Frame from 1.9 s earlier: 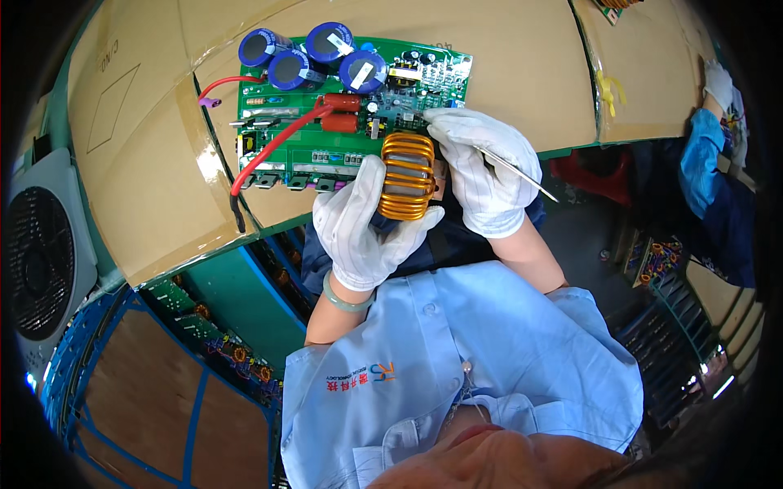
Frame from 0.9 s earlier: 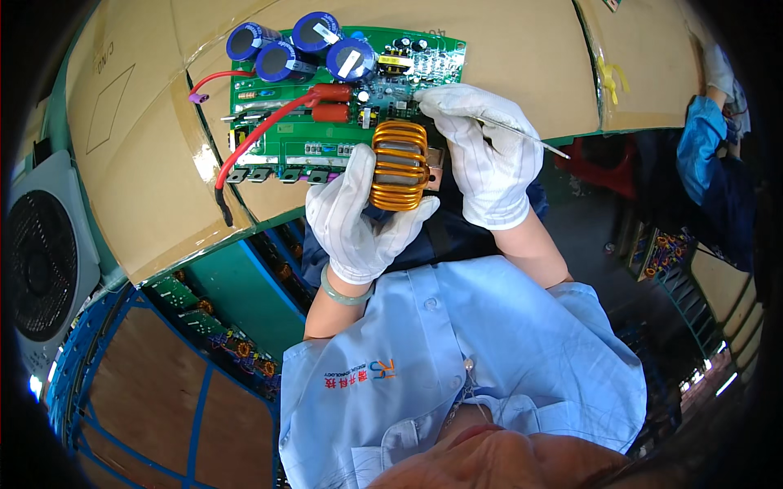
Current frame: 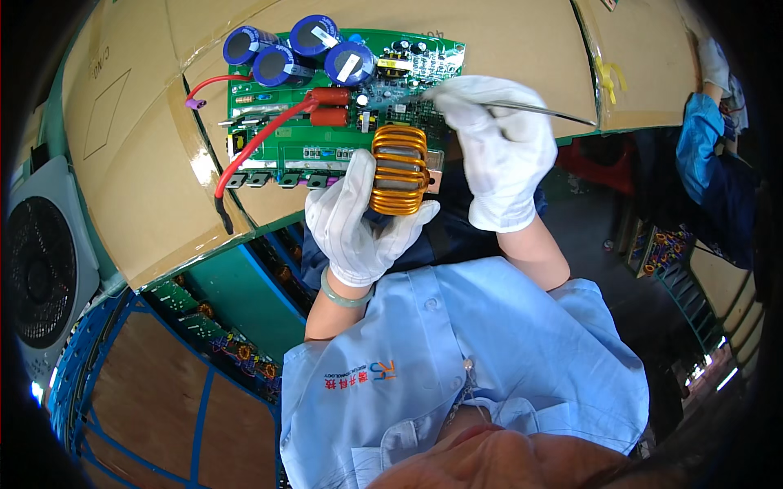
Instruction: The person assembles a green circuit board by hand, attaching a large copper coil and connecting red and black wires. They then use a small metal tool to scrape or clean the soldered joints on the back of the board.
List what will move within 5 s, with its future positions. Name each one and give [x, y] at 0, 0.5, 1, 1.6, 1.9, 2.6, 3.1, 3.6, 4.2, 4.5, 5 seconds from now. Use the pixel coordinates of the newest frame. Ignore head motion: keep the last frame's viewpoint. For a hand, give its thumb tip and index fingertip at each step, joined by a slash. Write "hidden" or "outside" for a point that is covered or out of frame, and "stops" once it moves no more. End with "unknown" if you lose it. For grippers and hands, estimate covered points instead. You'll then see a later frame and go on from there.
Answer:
metal tweezers: [511, 105] [509, 136] [488, 147] [486, 165] [484, 159] [485, 165] [504, 160] [603, 179] [552, 153] [504, 131] [493, 128]
left hand: [434, 203]/[360, 147] [435, 207]/[367, 151] [435, 210]/[368, 158] [435, 209]/[372, 159] [435, 210]/[371, 157] [436, 210]/[372, 156] [438, 207]/[370, 152] [434, 205]/[365, 153] [434, 205]/[372, 155] [438, 214]/[377, 160] [437, 220]/[379, 166]
right hand: [452, 98]/[457, 87] [450, 117]/[448, 109] [435, 129]/[429, 119] [434, 147]/[421, 129] [432, 140]/[424, 126] [433, 147]/[422, 129] [442, 134]/[436, 123] [569, 171]/[581, 163] [515, 147]/[525, 131] [459, 125]/[459, 118] [449, 124]/[450, 118]

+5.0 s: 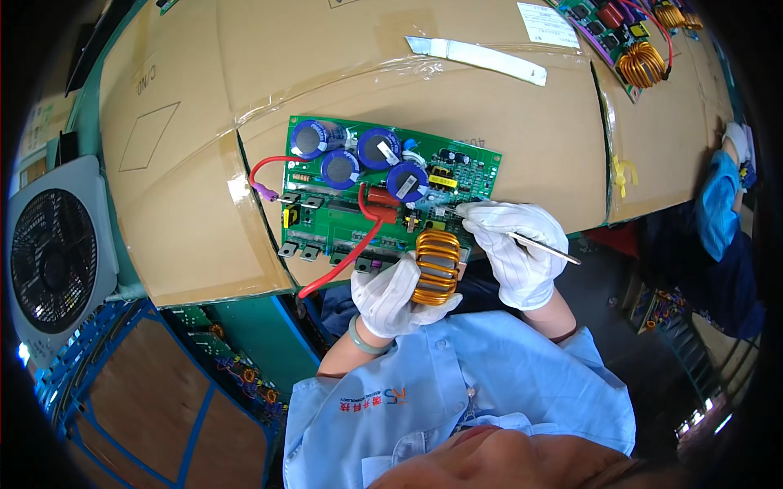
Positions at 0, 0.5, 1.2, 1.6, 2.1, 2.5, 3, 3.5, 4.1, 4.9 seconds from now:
metal tweezers: [514, 235] [517, 232] [516, 228] [516, 231] [523, 225] [520, 224] [518, 233] [528, 243] [595, 258] [635, 239]
left hand: [455, 295]/[413, 252] [461, 302]/[401, 254] [459, 301]/[398, 250] [456, 292]/[409, 249] [457, 291]/[408, 248] [461, 299]/[402, 249] [464, 298]/[405, 247] [463, 298]/[402, 247] [456, 289]/[399, 241] [428, 283]/[359, 245]
right hand: [478, 228]/[480, 221] [481, 226]/[480, 219] [479, 222]/[479, 212] [479, 224]/[479, 218] [479, 221]/[484, 210] [476, 219]/[482, 209] [483, 221]/[480, 219] [494, 232]/[489, 226] [576, 244]/[593, 241] [622, 215]/[637, 215]

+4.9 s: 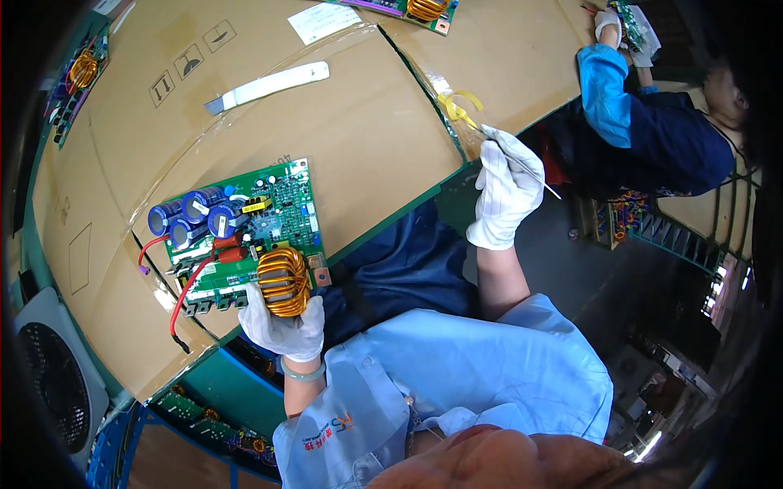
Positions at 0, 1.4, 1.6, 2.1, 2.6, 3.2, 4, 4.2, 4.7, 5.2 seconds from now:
green circuit board with copper coil: [242, 238] [245, 237] [245, 237] [245, 237] [245, 237] [245, 237] [246, 239] [244, 239] [236, 241] [237, 223]
metal tweezers: [514, 160] [491, 202] [407, 311] [373, 306] [375, 301] [398, 259] [415, 161] [411, 158] [422, 149] [313, 50]
left hand: [321, 297]/[248, 287] [347, 324]/[280, 304] [369, 369]/[325, 313] [271, 354]/[295, 361] [323, 370]/[296, 325] [337, 343]/[341, 336] [316, 303]/[258, 283] [304, 296]/[255, 276] [268, 300]/[232, 282] [315, 267]/[272, 240]
right hand: [486, 145]/[503, 136] [476, 207]/[486, 191] [410, 329]/[393, 323] [368, 330]/[355, 323] [364, 326]/[350, 320] [378, 292]/[377, 272] [382, 184]/[405, 107] [383, 182]/[391, 113] [398, 167]/[388, 114] [284, 37]/outside

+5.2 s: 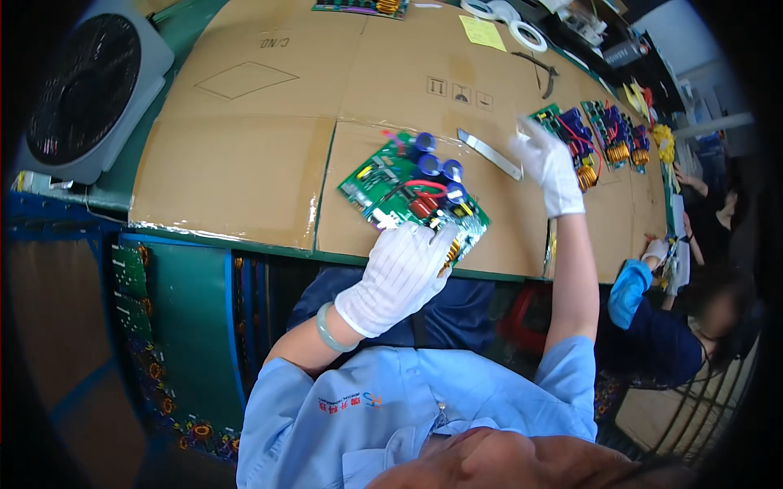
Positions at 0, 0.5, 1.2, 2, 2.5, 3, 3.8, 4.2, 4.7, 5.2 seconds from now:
green circuit board with copper coil: [414, 202] [382, 219] [384, 221] [419, 273] [417, 276] [412, 278] [398, 273] [402, 249] [367, 177] [367, 194]
metal tweezers: [514, 160] [494, 80] stops
blade with white wrapped handle: [491, 154] [485, 153] [505, 219] [522, 223] [481, 209] [490, 224] [504, 232] [512, 224] [502, 229] [486, 245]
yellow tape strip: hidden hidden hidden hidden hidden hidden hidden hidden [417, 214] [407, 242]
yellow tape strip: hidden hidden hidden hidden hidden hidden hidden hidden [430, 174] [431, 206]
left hand: [441, 268]/[454, 228] [330, 239]/[351, 217] [348, 236]/[350, 200] [380, 256]/[396, 220] [378, 257]/[392, 222] [376, 263]/[390, 226] [372, 266]/[375, 215] [377, 234]/[378, 209] [318, 192]/[337, 188] [325, 212]/[335, 196]
right hand: [512, 142]/[527, 116] [490, 172]/[498, 152] [502, 232]/[507, 198] [494, 225]/[494, 215] [461, 223]/[468, 211] [473, 239]/[471, 221] [480, 243]/[478, 219] [490, 225]/[490, 210] [479, 241]/[491, 210] [469, 248]/[479, 230]

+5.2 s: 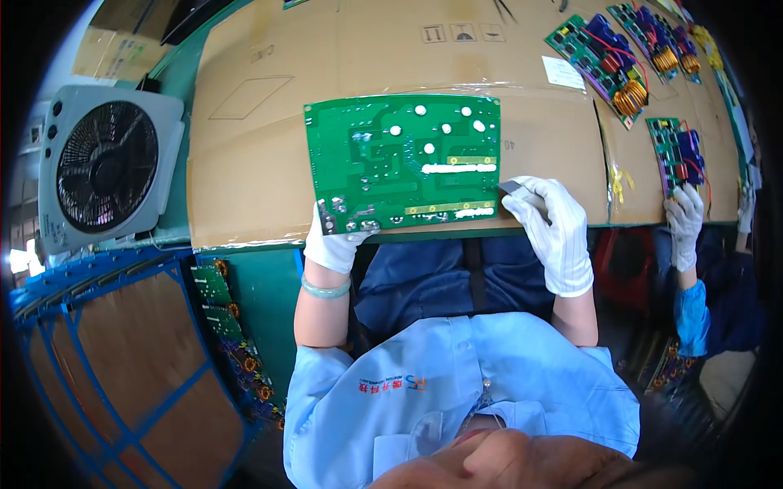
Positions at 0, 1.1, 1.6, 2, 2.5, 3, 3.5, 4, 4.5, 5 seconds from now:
blade with white wrapped handle: [526, 199] [523, 214] [522, 208] [633, 208] [597, 201] [558, 195] [529, 165] [531, 167] [542, 205] [584, 182]
yellow tape strip: [448, 207] [441, 221] [447, 211] [572, 187] [608, 180] [609, 177] [609, 177] [609, 177] [609, 177] hidden
yellow tape strip: [471, 160] [467, 175] [475, 166] [471, 163] [464, 164] [466, 164] [460, 168] [467, 168] [477, 197] [621, 202]
left hand: [361, 193]/[368, 174] [359, 199]/[358, 177] [344, 192]/[356, 175] [317, 200]/[343, 184] [316, 197]/[343, 181] [318, 193]/[342, 180] [321, 201]/[336, 187] [321, 206]/[335, 189] [328, 207]/[344, 188] [326, 195]/[348, 181]
right hand: [512, 203]/[519, 182] [505, 222]/[512, 206] [496, 220]/[518, 216] [609, 207]/[629, 221] [625, 204]/[648, 224] [543, 186]/[545, 179] [513, 160]/[515, 157] [508, 163]/[512, 158] [516, 204]/[528, 196] [631, 207]/[644, 218]

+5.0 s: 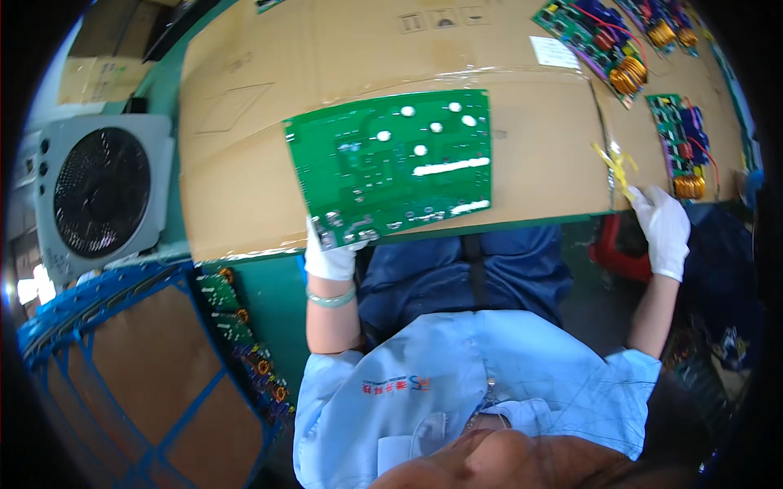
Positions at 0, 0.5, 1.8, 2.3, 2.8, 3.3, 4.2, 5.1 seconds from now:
green circuit board with copper coil: [391, 165] [397, 165] [411, 155] [408, 151] [411, 158] [409, 160] [394, 162] hidden
blade with white wrapped handle: [583, 171] [613, 150] [406, 195] [407, 192] [413, 197] [408, 198] [477, 196] [622, 187]
yellow tape strip: [624, 186] [598, 153] hidden hidden hidden hidden hidden hidden
left hand: [318, 200]/[339, 183] [331, 193]/[344, 181] [345, 182]/[364, 174] [345, 178]/[370, 170] [344, 185]/[364, 172] [342, 183]/[360, 172] [322, 202]/[348, 188] unknown
right hand: [634, 191]/[649, 202] [623, 170]/[616, 154] [420, 209]/[404, 177] [418, 203]/[406, 172] [425, 206]/[412, 177] [415, 206]/[402, 180] [482, 208]/[483, 175] [630, 195]/[631, 183]

